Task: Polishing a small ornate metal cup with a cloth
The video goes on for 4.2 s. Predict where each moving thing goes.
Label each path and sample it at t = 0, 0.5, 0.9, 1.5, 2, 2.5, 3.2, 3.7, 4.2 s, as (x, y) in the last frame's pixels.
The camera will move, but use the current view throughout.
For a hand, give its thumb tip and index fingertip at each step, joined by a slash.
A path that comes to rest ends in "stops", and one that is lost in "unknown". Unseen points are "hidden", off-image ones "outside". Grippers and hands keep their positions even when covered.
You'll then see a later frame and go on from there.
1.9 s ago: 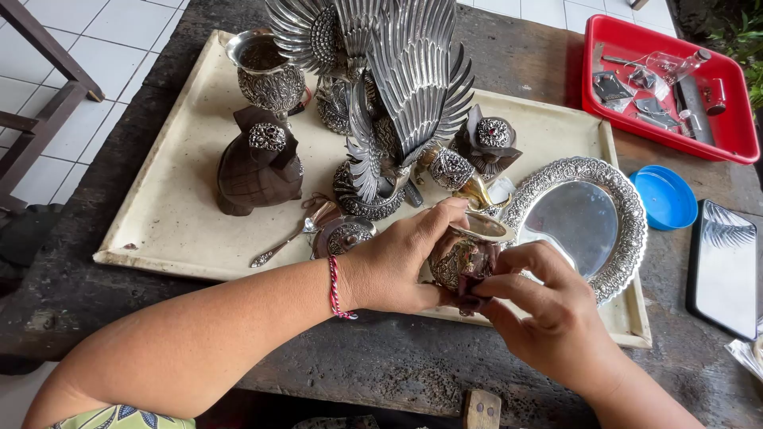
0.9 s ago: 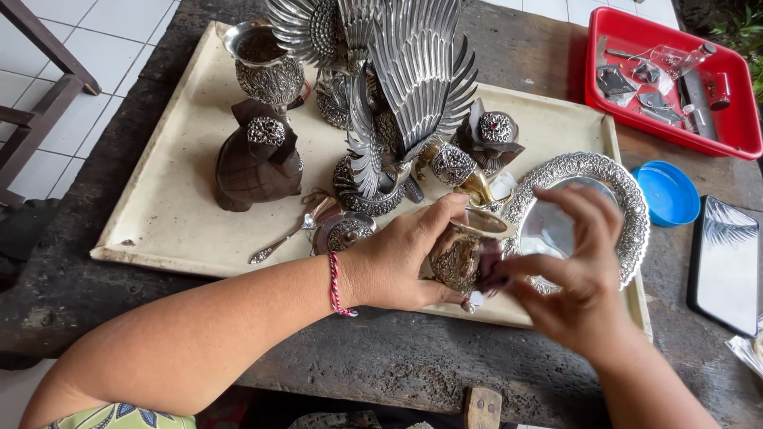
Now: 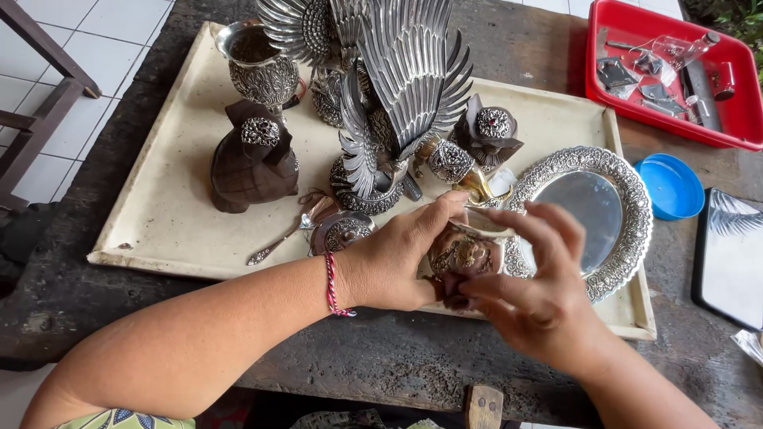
dark maroon polishing cloth: (457, 288) (495, 261) (487, 273) (470, 281) (498, 262) (471, 283) (485, 269) (472, 280) (495, 263)
left hand: (461, 295)/(473, 205) (468, 305)/(474, 201) (468, 303)/(470, 202) (447, 284)/(470, 202) (467, 307)/(472, 203) (458, 292)/(475, 203) (470, 306)/(476, 200) stops
right hand: (468, 290)/(469, 283) (505, 257)/(512, 254) (494, 275)/(501, 267) (469, 286)/(491, 273) (496, 269)/(519, 255) (467, 289)/(488, 275) (483, 279)/(506, 264) (472, 285)/(495, 269) (500, 272)/(516, 254)

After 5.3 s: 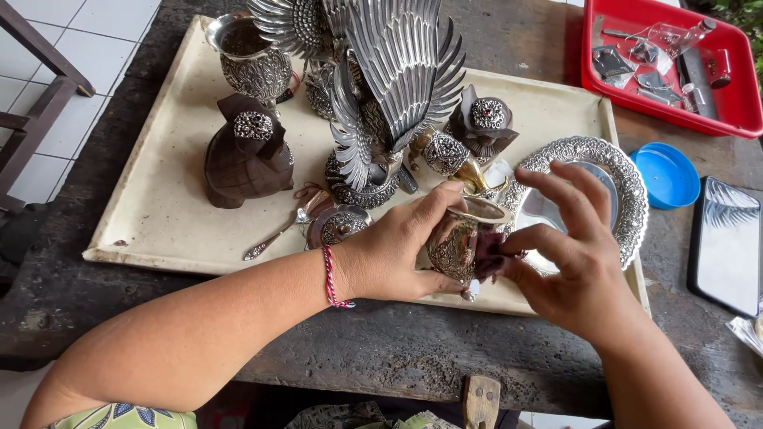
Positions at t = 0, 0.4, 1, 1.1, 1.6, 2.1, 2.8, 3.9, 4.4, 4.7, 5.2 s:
dark maroon polishing cloth: (491, 255) (487, 256) (477, 269) (492, 255) (462, 282) (478, 268) (469, 274) (470, 271) (497, 250) (483, 264) (507, 251)
left hand: (467, 297)/(472, 193) (465, 299)/(470, 209) (468, 293)/(474, 195) (467, 296)/(471, 196) (455, 285)/(470, 191) (464, 291)/(472, 190) (451, 281)/(470, 190) (465, 288)/(469, 195) (465, 295)/(468, 192) (468, 292)/(469, 191) (460, 293)/(464, 206)
right hand: (495, 262)/(508, 247) (485, 262)/(512, 251) (475, 274)/(502, 260) (490, 262)/(512, 248) (464, 287)/(480, 276) (475, 281)/(496, 262) (469, 282)/(485, 267) (474, 276)/(488, 270) (498, 252)/(519, 244) (482, 271)/(505, 255) (510, 256)/(512, 245)

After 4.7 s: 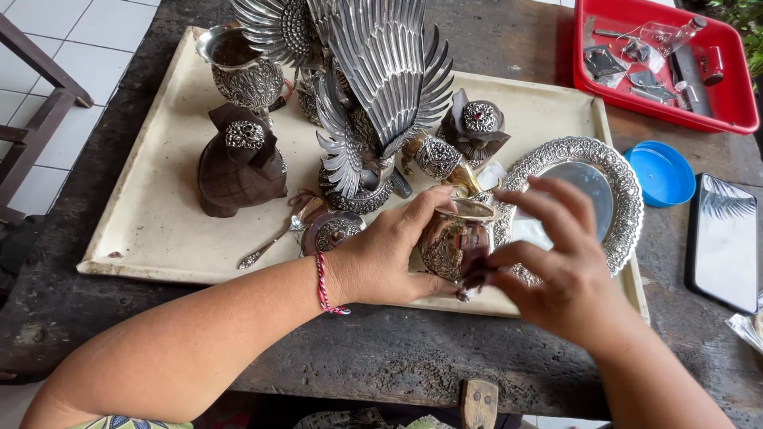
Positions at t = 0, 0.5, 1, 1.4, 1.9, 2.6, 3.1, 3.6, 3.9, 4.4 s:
dark maroon polishing cloth: (476, 268) (500, 255) (478, 276) (501, 256) (498, 254) (500, 253) (477, 266) (478, 268) (467, 279) (495, 253)
left hand: (461, 297)/(460, 196) (454, 298)/(456, 210) (451, 315)/(464, 204) (465, 298)/(466, 199) (465, 292)/(458, 200) (460, 300)/(462, 199) (464, 303)/(467, 202) (463, 296)/(460, 196) stops
right hand: (475, 275)/(497, 259) (502, 260)/(505, 248) (488, 284)/(495, 271) (506, 264)/(518, 251) (503, 269)/(512, 252) (506, 261)/(515, 245) (479, 283)/(492, 266) (480, 275)/(501, 262) (469, 281)/(482, 269) (507, 255)/(515, 244)

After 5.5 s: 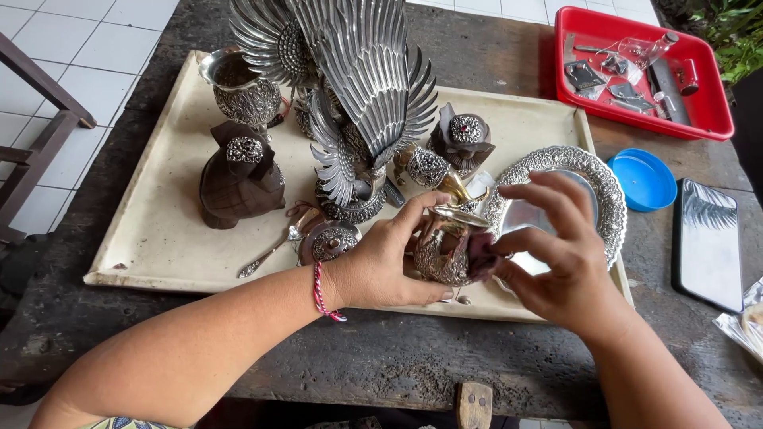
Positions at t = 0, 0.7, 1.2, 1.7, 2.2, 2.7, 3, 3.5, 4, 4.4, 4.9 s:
dark maroon polishing cloth: (480, 256) (478, 260) (467, 270) (465, 272) (484, 257) (455, 281) (475, 263) (472, 281) (467, 277) (452, 275) (468, 260)
left hand: (450, 296)/(449, 200) (450, 296)/(451, 199) (452, 293)/(449, 198) (454, 293)/(448, 197) (436, 287)/(448, 197) (453, 305)/(447, 201) (440, 294)/(447, 203) (442, 298)/(450, 202) (457, 321)/(466, 221) (465, 314)/(450, 206) (456, 312)/(443, 203)
right hand: (492, 258)/(499, 248) (482, 262)/(501, 253) (464, 277)/(489, 264) (466, 276)/(484, 265) (491, 254)/(496, 247) (458, 285)/(468, 276) (476, 266)/(491, 255) (481, 290)/(486, 275) (472, 294)/(477, 276) (457, 279)/(460, 269) (466, 268)/(485, 258)

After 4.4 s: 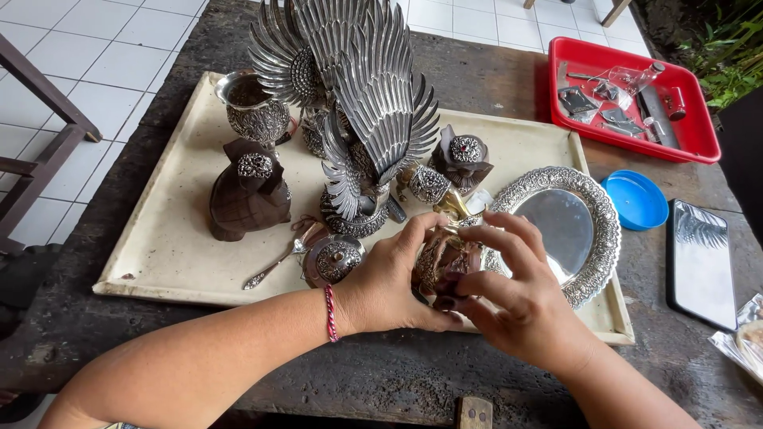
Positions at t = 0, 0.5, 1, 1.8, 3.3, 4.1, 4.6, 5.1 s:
dark maroon polishing cloth: (451, 291) (466, 276) (460, 277) (447, 292) (452, 291) (464, 284) (483, 273) (454, 300)
left hand: (464, 329)/(449, 224) (455, 327)/(442, 221) (454, 332)/(446, 223) (447, 325)/(448, 226) (446, 328)/(450, 227) (447, 318)/(446, 223) (450, 321)/(448, 226) (456, 327)/(450, 229)
right hand: (456, 294)/(458, 285) (464, 284)/(483, 274) (459, 286)/(480, 277) (450, 299)/(467, 288) (453, 297)/(474, 290) (469, 293)/(485, 284) (486, 284)/(500, 273) (456, 311)/(471, 296)

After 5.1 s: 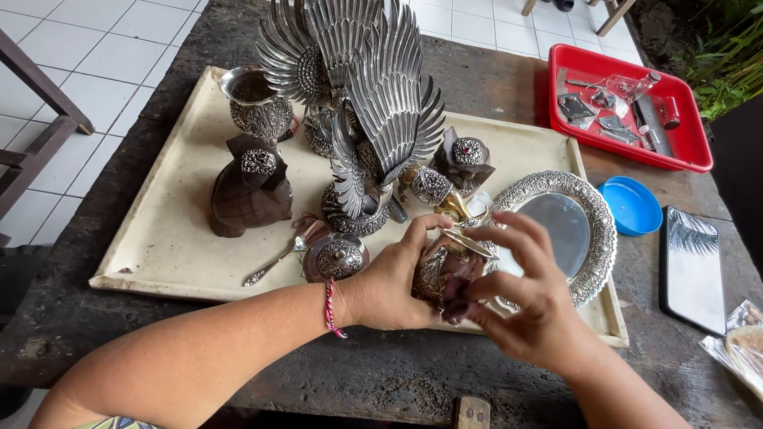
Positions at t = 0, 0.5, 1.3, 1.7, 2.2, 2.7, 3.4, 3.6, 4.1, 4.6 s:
dark maroon polishing cloth: (457, 299) (461, 291) (477, 278) (479, 267) (453, 299) (473, 278) (472, 275) (455, 290) (466, 282) (479, 271)
left hand: (458, 326)/(453, 228) (455, 322)/(453, 229) (448, 311)/(441, 228) (447, 311)/(447, 230) (460, 321)/(453, 223) (447, 309)/(445, 228) (440, 300)/(443, 223) (455, 314)/(451, 226) (442, 308)/(451, 225) (441, 295)/(437, 217)
right hand: (458, 310)/(473, 295) (463, 297)/(480, 283) (483, 282)/(494, 276) (487, 268)/(500, 263) (456, 313)/(466, 297) (474, 285)/(492, 272) (477, 282)/(492, 273) (457, 304)/(476, 292) (467, 290)/(484, 278) (480, 274)/(496, 270)

